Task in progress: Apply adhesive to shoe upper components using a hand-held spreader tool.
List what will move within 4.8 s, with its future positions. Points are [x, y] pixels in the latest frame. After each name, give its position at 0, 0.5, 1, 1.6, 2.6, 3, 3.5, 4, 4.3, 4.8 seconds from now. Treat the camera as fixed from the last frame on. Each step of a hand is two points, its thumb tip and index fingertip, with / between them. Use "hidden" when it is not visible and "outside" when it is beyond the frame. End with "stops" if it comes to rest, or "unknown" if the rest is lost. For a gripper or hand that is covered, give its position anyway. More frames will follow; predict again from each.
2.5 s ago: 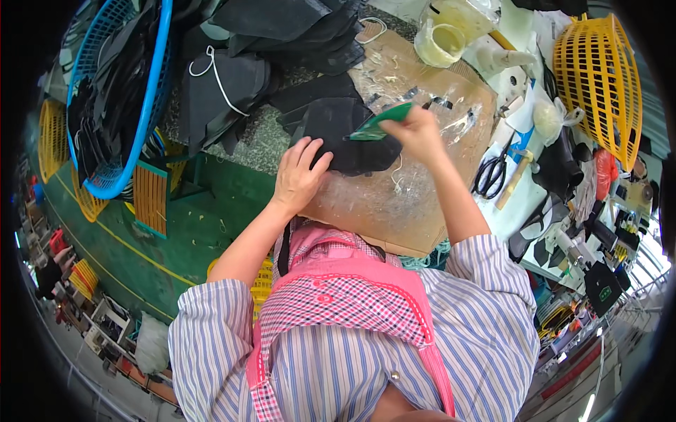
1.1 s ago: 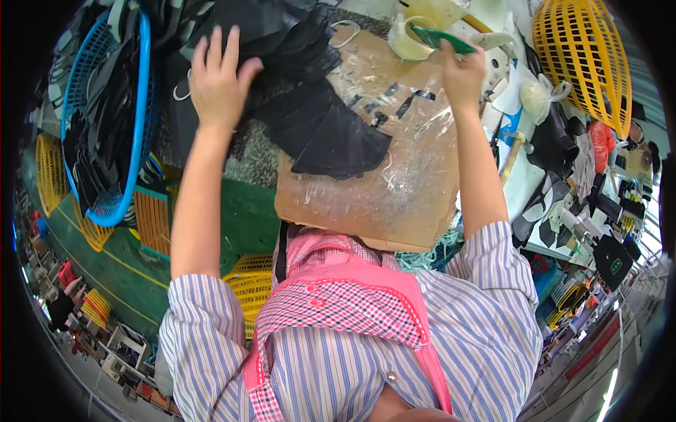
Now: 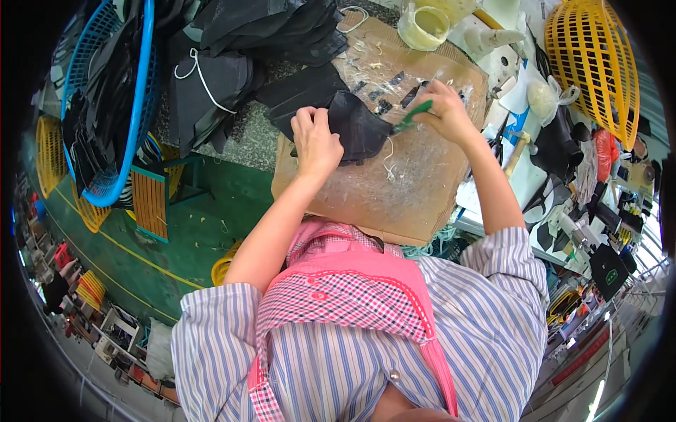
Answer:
green plastic spreader: [412, 115] [482, 39] [427, 76] [373, 110] [451, 29] [446, 39] [456, 29] stops
black shoe panel: [357, 127] [331, 164] [249, 6] [249, 6] hidden hidden hidden hidden hidden hidden
black shoe panel: hidden [344, 128] [344, 128] [326, 114] outside outside hidden hidden hidden hidden
left hand: [337, 135]/[328, 119] [304, 155]/[310, 136] [312, 121]/[321, 106] [316, 155]/[325, 142] outside [268, 27]/[268, 19] unknown
right hand: [417, 113]/[416, 104] [481, 36]/[478, 35] [433, 72]/[429, 74] [377, 114]/[376, 109] [462, 31]/[465, 33] [451, 40]/[461, 39] outside outside unknown

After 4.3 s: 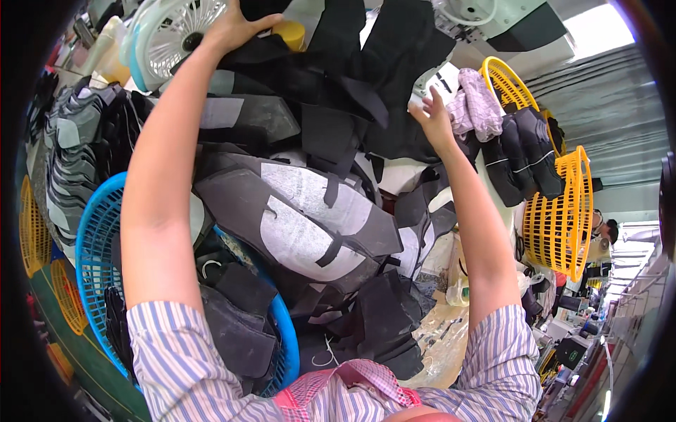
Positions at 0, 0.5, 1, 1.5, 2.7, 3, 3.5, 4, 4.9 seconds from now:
blue basket of black pieces: [201, 295] [201, 295] [201, 295] [201, 295] [201, 295] [201, 295] [183, 313] [189, 293] [182, 366]
bundle of black and grey uppers: [349, 58] [351, 60] [408, 195] [373, 232] [350, 245] stops
small bundle of black and grey uppers: [401, 142] [401, 142] [401, 142] [401, 142] [505, 219] [400, 217] hidden hidden hidden
long grey and black shoe upper: hidden hidden hidden hidden hidden hidden [171, 300] [178, 286] [150, 332]
left hand: [274, 19]/outside [254, 87]/[292, 27] [333, 158]/[372, 125] [339, 141]/[333, 138] [452, 39]/[447, 24] [361, 173]/[370, 164] [110, 370]/[94, 370] [174, 382]/[147, 371] [210, 419]/[199, 417]
right hand: [408, 107]/[432, 90] [355, 108]/[383, 94] [457, 176]/[460, 170] [432, 232]/[445, 198] [496, 249]/[496, 238] [389, 315]/[365, 297] [306, 370]/[303, 331] [296, 331]/[291, 308] [233, 384]/[231, 374]

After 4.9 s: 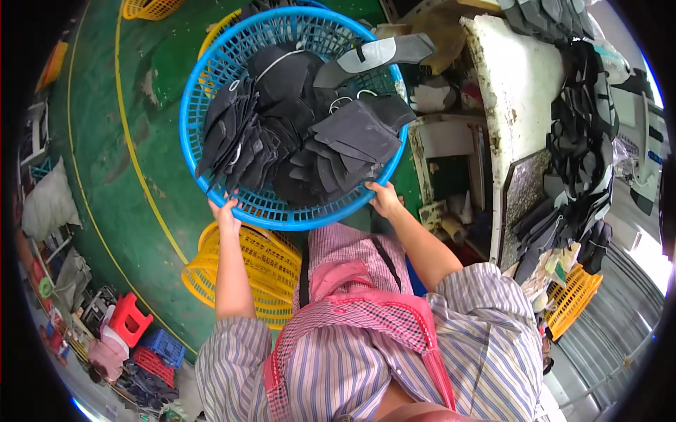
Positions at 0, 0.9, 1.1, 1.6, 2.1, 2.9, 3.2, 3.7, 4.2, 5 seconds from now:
blue basket of black pieces: [294, 118] [421, 110] stops
small white and blue fan: [603, 68] [603, 68] [603, 68] [603, 68] [603, 68] [603, 68] [603, 68] [603, 68] [603, 66] [586, 55]
long grey and black shoe upper: [372, 57] [554, 82] [609, 141] [583, 154] [606, 178] stops
stack of grey and black uppers: [596, 92] [596, 92] [596, 92] [596, 92] [594, 108] [569, 96] [551, 65] [566, 86] stops
left hand: [236, 203]/[212, 189] [183, 160]/[164, 156] [332, 64]/[328, 45] [574, 90]/[578, 79] [600, 86]/[591, 77] [549, 52]/[538, 56] [504, 25]/[496, 32] outside [603, 62]/[606, 48] [611, 49]/[604, 36]
right hand: [369, 187]/[373, 177] [596, 114]/[594, 108] [633, 170]/[634, 168] [593, 166]/[605, 159] [553, 130]/[547, 125] [563, 102]/[536, 90] [552, 93]/[552, 107] [542, 163]/[535, 147] [603, 221]/[604, 200] [609, 187]/[602, 174]

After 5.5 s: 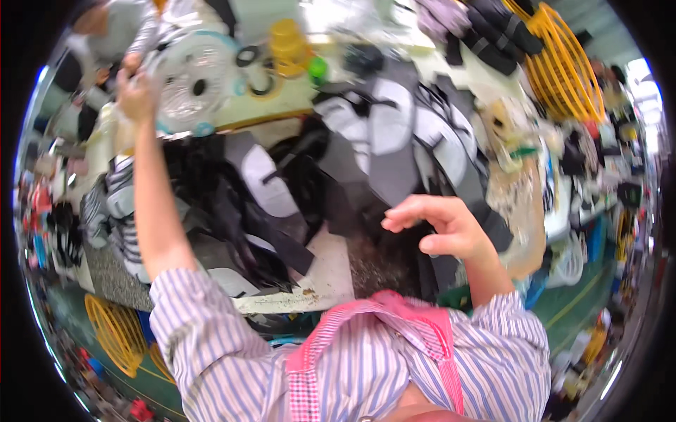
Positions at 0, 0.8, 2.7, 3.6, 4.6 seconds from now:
green plastic spreader: [524, 152] [524, 152] [525, 202] [517, 215] [536, 146]
small white and blue fan: [194, 84] [357, 98] hidden hidden hidden
black shoe panel: hidden [497, 233] [483, 237] [482, 237] [475, 231]
left hand: [149, 64]/[135, 65] [482, 258]/[482, 240] [480, 234]/[473, 227] [477, 240]/[478, 236] [491, 251]/[496, 251]
right hand: [421, 250]/[396, 214] [522, 158]/[536, 147] [520, 190]/[516, 189] [507, 210]/[505, 208] [531, 134]/[530, 135]

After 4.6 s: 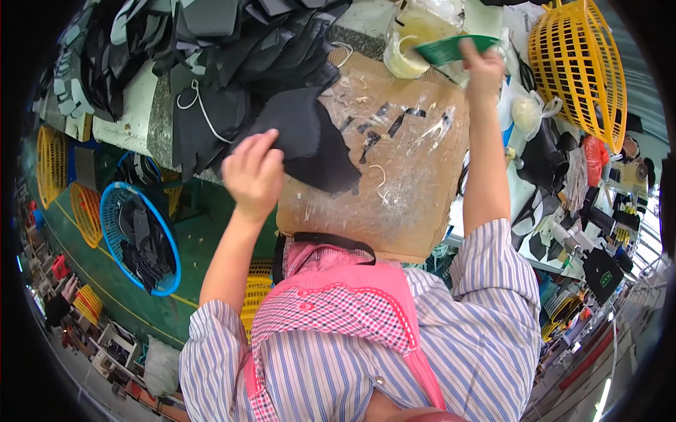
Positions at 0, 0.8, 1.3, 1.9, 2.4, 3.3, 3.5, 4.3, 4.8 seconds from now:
green plastic spreader: [454, 49] [356, 122] [345, 131] [353, 160] [361, 134] [365, 134] [389, 164] [364, 117] [370, 111]
black shoe panel: [287, 124] [313, 141] [195, 74] [205, 108] hidden hidden hidden hidden hidden
black shoe panel: [327, 164] [327, 164] [327, 164] [311, 149] [192, 83] [201, 102] stops
black shoe panel: hidden hidden hidden hidden [320, 157] [331, 162] [324, 192] [308, 141] [312, 138]
left hand: [278, 156]/[277, 154] [310, 169]/[308, 164] [209, 120]/[202, 111] [302, 182]/[309, 162] [190, 124]/[184, 98] [315, 154]/[311, 146] [312, 183]/[303, 181] [309, 180]/[307, 175] [309, 182]/[308, 178]
right hand: [463, 45]/[465, 51] [361, 127]/[362, 127] [354, 137]/[350, 130] [355, 150]/[357, 148] [368, 140]/[366, 133] [372, 143]/[373, 131] [391, 164]/[392, 153] [369, 110]/[369, 107] [363, 125]/[370, 117]

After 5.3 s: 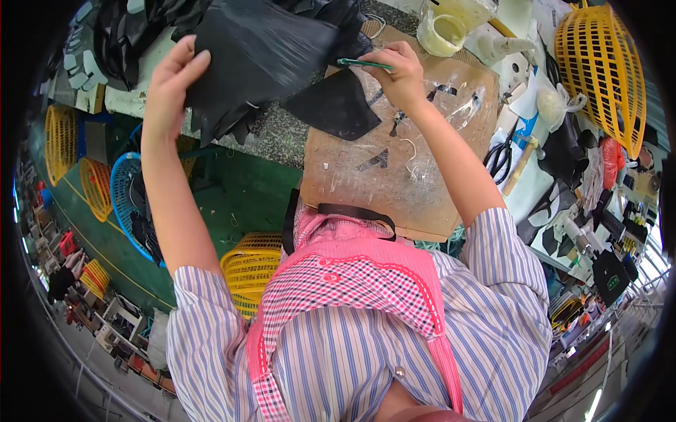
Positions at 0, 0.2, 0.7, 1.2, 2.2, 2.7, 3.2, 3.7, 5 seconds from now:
green plastic spreader: [364, 64] [390, 110] [488, 39] [379, 73] [407, 105] [469, 31] [487, 52] [363, 77] [456, 36]
black shoe panel: [259, 58] [237, 58] [237, 58] [237, 58] [237, 58] [237, 58] [237, 58] [237, 58] [244, 63]
black shoe panel: [336, 105] [336, 105] [346, 111] [341, 110] [381, 177] [316, 90] [331, 118] [333, 122] hidden
string-tied stack of black panels: [227, 118] [227, 118] [227, 118] [227, 118] [227, 118] [227, 118] [227, 118] [227, 118] [264, 102]
left hand: [219, 60]/[218, 45] [244, 73]/[235, 48] [336, 109]/[326, 97] [329, 99]/[320, 93] [354, 188]/[360, 185] [302, 118]/[316, 99] [325, 159]/[338, 141] [333, 159]/[344, 142] [240, 97]/[224, 90]
right hand: [371, 70]/[371, 62] [396, 112]/[395, 103] [486, 38]/[488, 41] [380, 68]/[384, 64] [410, 107]/[415, 99] [481, 31]/[480, 31] [481, 52]/[482, 49] [368, 88]/[366, 83] [294, 87]/[308, 61]

